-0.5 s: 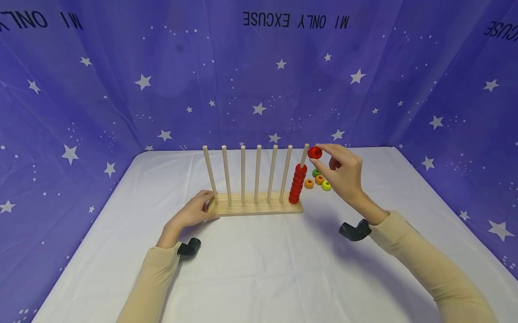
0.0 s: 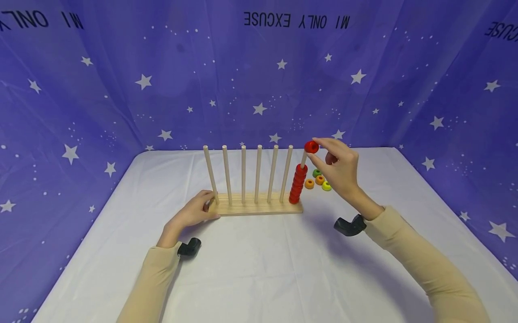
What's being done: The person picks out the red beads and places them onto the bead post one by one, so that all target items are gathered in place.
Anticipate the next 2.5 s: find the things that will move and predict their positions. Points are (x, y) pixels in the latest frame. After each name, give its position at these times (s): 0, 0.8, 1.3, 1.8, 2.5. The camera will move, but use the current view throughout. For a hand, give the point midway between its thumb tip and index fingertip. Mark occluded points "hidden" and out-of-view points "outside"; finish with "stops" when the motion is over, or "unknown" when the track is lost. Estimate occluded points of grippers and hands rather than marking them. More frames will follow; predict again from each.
red bead: (312, 146) (309, 143) (307, 145) (307, 148) (305, 157)
right hand: (310, 146) (308, 142) (306, 144) (305, 148) (304, 156)

